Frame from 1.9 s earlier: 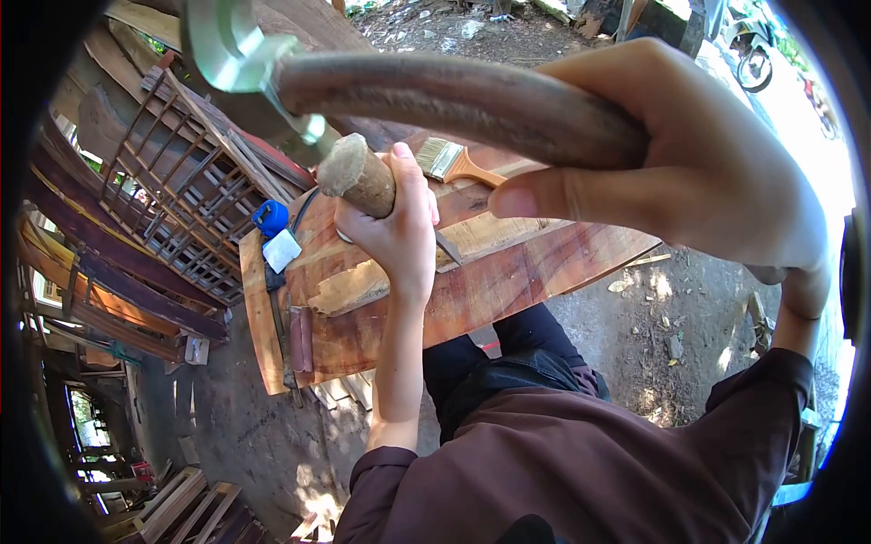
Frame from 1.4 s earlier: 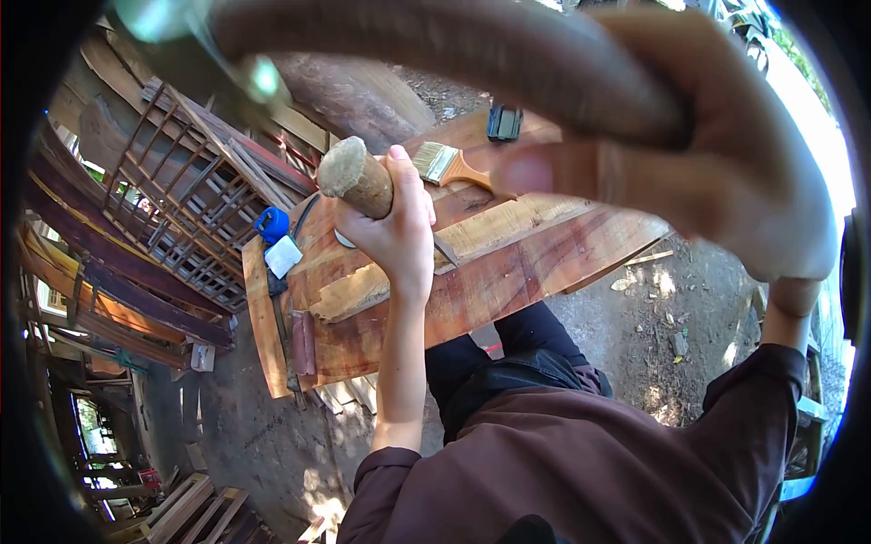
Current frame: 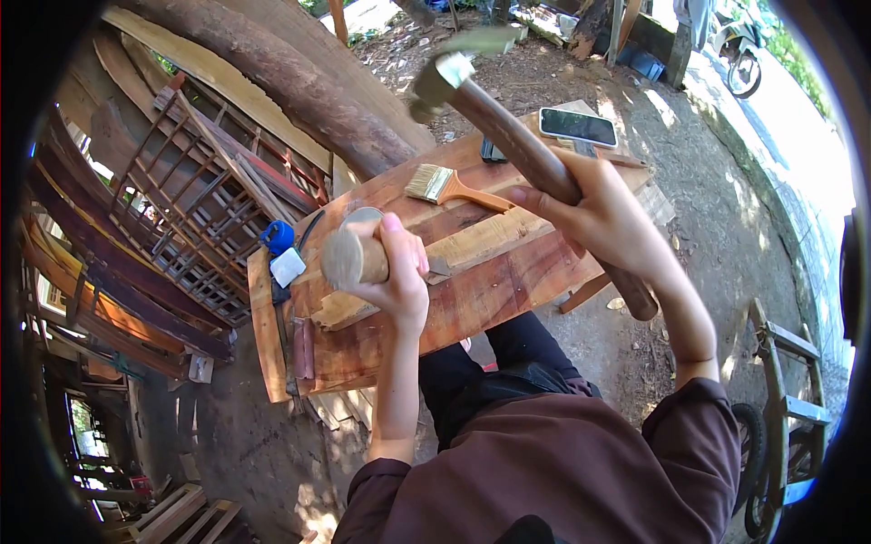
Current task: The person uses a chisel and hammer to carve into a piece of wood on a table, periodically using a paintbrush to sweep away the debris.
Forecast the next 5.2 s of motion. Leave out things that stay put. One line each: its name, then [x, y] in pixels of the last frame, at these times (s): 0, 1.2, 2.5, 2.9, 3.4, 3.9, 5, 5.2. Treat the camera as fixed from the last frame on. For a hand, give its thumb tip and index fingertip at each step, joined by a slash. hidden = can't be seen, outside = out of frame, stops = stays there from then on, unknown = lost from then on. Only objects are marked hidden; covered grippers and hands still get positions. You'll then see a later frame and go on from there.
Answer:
claw hammer with wooden handle: [533, 160] [507, 202] [508, 205] [509, 204] [510, 206] [528, 186] [530, 73] [487, 125]
chisel with wooden handle: [378, 262] [374, 303] [372, 215] [372, 193] [380, 187] [370, 198] [386, 198] [380, 198]
left hand: [390, 215]/[391, 233] [360, 281]/[367, 288] [382, 174]/[385, 195] [381, 147]/[382, 172] [393, 141]/[395, 162] [386, 154]/[386, 172] [405, 157]/[409, 178] [398, 157]/[406, 177]
right hand: [514, 202]/[536, 196] [508, 222]/[530, 214] [508, 224]/[531, 217] [511, 225]/[531, 218] [511, 223]/[530, 217] [516, 206]/[537, 202] [518, 182]/[534, 133] [493, 199]/[503, 149]

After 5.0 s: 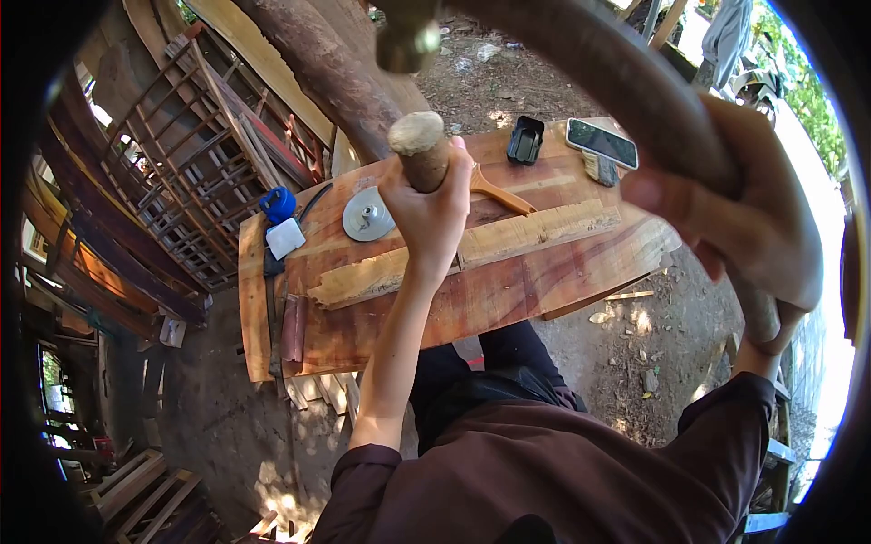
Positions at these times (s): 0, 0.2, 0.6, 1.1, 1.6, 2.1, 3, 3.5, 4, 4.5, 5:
claw hammer with wooden handle: [653, 102] [600, 137] [611, 118] [585, 168] [594, 166] [637, 153] [556, 195] [555, 191] [577, 197] [577, 197] [570, 189]
chisel with wooden handle: [430, 181] [424, 180] [423, 183] [424, 188] [427, 199] [436, 208] [415, 222] [386, 247] [408, 246] [404, 277] [401, 290]
left hand: [458, 142]/[459, 165] [452, 140]/[456, 163] [448, 141]/[451, 167] [448, 145]/[450, 170] [453, 153]/[456, 187] [465, 162]/[466, 187] [443, 186]/[441, 207] [419, 204]/[418, 224] [419, 204]/[421, 222] [403, 243]/[407, 255] [435, 253]/[428, 262]
right hand: [620, 201]/[629, 155] [586, 211]/[597, 161] [592, 199]/[594, 130] [592, 240]/[594, 187] [606, 252]/[598, 166] [606, 222]/[602, 198] [556, 215]/[576, 193] [549, 209]/[566, 190] [496, 265]/[496, 231] [596, 221]/[614, 191] [607, 230]/[623, 223]

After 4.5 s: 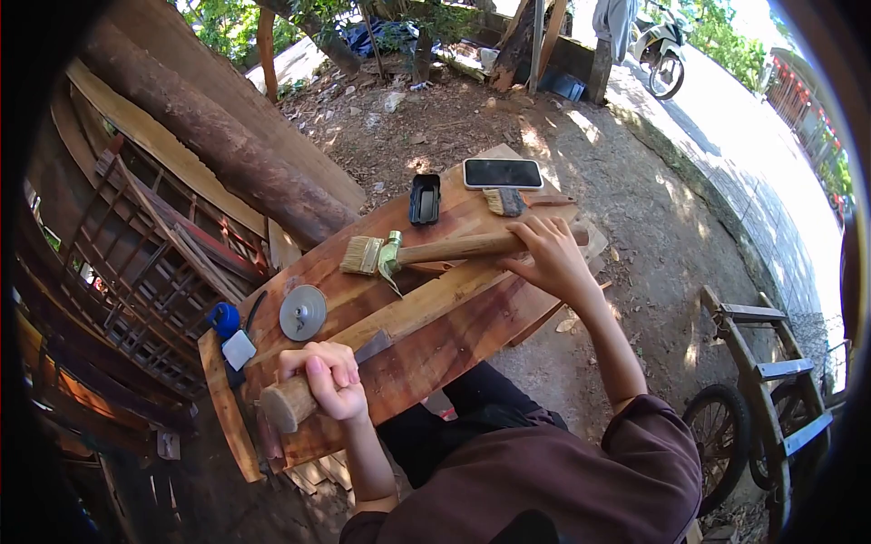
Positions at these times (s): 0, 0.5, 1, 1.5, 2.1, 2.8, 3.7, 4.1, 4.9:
claw hammer with wooden handle: [476, 246] [465, 243] [565, 257] [584, 186] [536, 222] [591, 165] [432, 229] [437, 226] [433, 219]
chisel with wooden handle: [320, 384] [328, 389] [333, 348] [325, 322] [336, 324] [322, 322] [284, 335] [324, 390] [290, 349]
left hand: [309, 357]/[319, 363] [342, 354]/[340, 362] [347, 315]/[349, 333] [345, 290]/[346, 295] [361, 298]/[358, 300] [342, 288]/[346, 299] [260, 306]/[272, 324] [331, 357]/[331, 365] [294, 307]/[301, 321]
right hand: [502, 261]/[513, 225] [511, 270]/[528, 256] [548, 388]/[573, 360] [547, 362]/[574, 333] [547, 345]/[573, 309] [550, 344]/[578, 305] [450, 269]/[462, 274] [454, 260]/[463, 270] [457, 258]/[472, 273]

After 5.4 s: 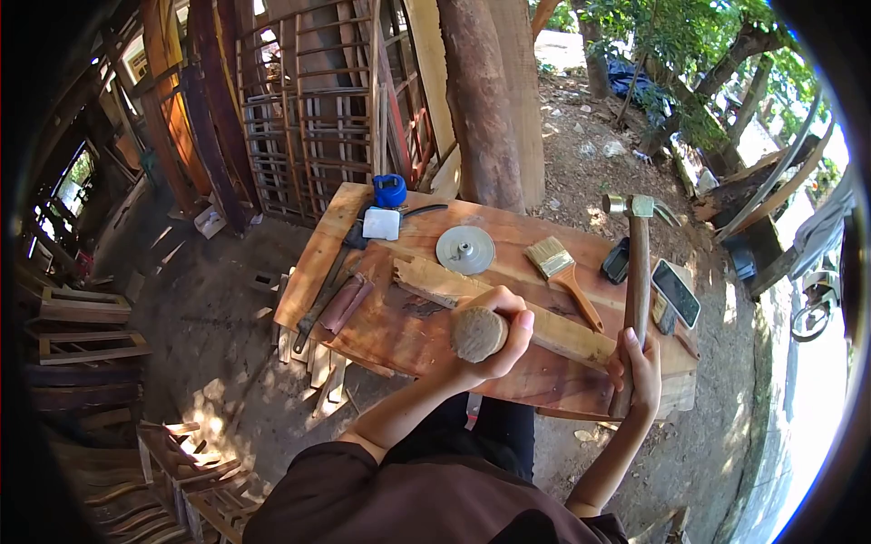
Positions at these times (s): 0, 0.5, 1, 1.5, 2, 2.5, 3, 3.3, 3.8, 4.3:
claw hammer with wooden handle: [637, 292] [636, 290] [634, 291] [635, 295] [631, 303] [694, 355] [673, 340] [673, 335] [671, 346] [671, 346]
chisel with wooden handle: [486, 329] [485, 337] [447, 296] [410, 275] [448, 293] [491, 230] [482, 221] stops
long pale piece of wood: [517, 320] [517, 320] [517, 320] [517, 320] [517, 320] [517, 320] [517, 320] [534, 324] [530, 343] [525, 342]
left hand: [526, 315]/[516, 323] [531, 318]/[522, 322] [467, 251]/[469, 275] [485, 271]/[475, 279] [499, 334]/[496, 303] [538, 250]/[539, 222] [527, 250]/[524, 216] [510, 343]/[517, 292] [508, 353]/[523, 329] [513, 353]/[531, 326]
right hand: [629, 327]/[623, 346] [629, 328]/[623, 346] [627, 327]/[622, 343] [630, 329]/[621, 343] [636, 356]/[636, 356] [696, 391]/[716, 367] [684, 370]/[699, 347] [684, 365]/[697, 342] [612, 322]/[617, 303] [573, 294]/[585, 288]

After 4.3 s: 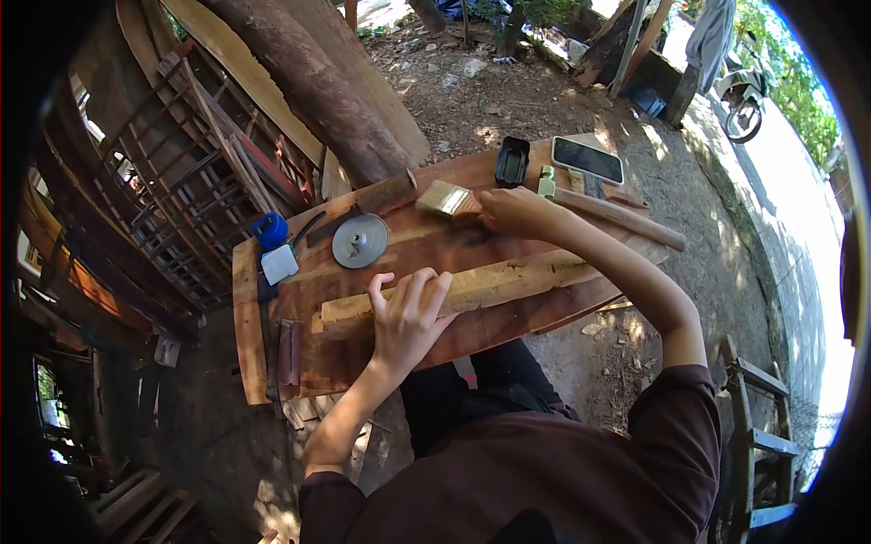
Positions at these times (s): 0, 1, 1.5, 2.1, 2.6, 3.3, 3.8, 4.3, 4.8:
paintbrush with orange handle: [471, 205] [511, 227] [640, 224] [379, 295] [299, 342] [369, 305] [328, 318] [592, 276] [647, 251]
left hand: [450, 309]/[447, 276] [457, 310]/[437, 280] [456, 309]/[436, 279] [395, 343]/[345, 302] [285, 322]/[300, 336] [352, 289]/[368, 305] [335, 300]/[329, 303] [596, 293]/[589, 271] [403, 325]/[373, 288]
right hand: [480, 219]/[490, 206] [495, 215]/[509, 215] [634, 203]/[628, 217] [376, 300]/[381, 286] [380, 344]/[364, 301] [568, 256]/[563, 232] [564, 261]/[559, 244] [611, 274]/[608, 265] [684, 254]/[671, 254]

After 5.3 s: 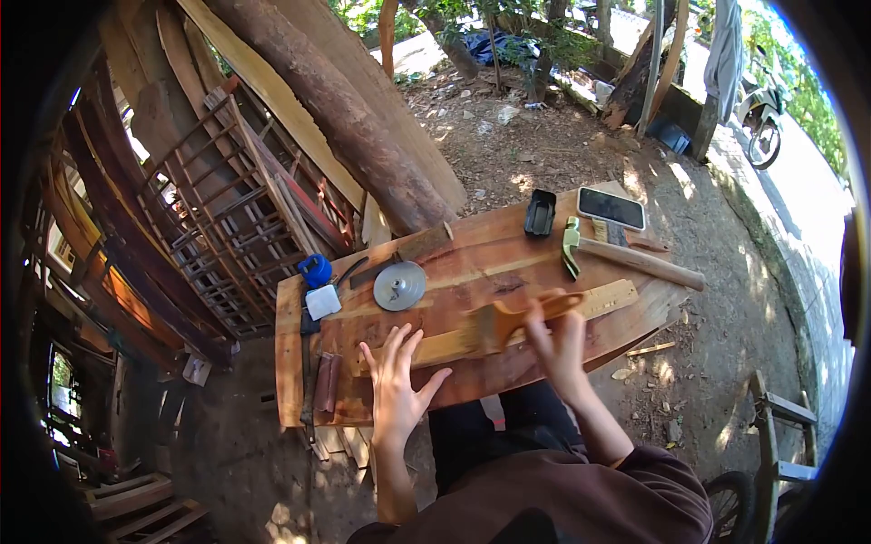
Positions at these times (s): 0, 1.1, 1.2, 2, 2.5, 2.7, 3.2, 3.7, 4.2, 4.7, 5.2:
paintbrush with orange handle: [514, 320] [466, 330] [514, 323] [400, 367] [662, 315] [725, 349] [547, 326] [548, 328] [696, 296] [387, 363] [374, 343]
left hand: [448, 371]/[418, 331] [363, 382]/[349, 361] [370, 378]/[351, 359] [373, 397]/[360, 376] [436, 364]/[425, 343] [482, 352]/[465, 321] [481, 356]/[472, 335] [475, 362]/[470, 350] [476, 360]/[472, 348] [442, 361]/[403, 340] [385, 326]/[382, 310]
right hand: [531, 306]/[531, 308] [481, 318]/[488, 327] [534, 311]/[539, 322] [405, 364]/[405, 362] [687, 319]/[677, 325] [745, 347]/[732, 349] [582, 318]/[571, 327] [574, 314]/[563, 325] [714, 280]/[702, 286] [374, 369]/[386, 355] [624, 327]/[617, 323]

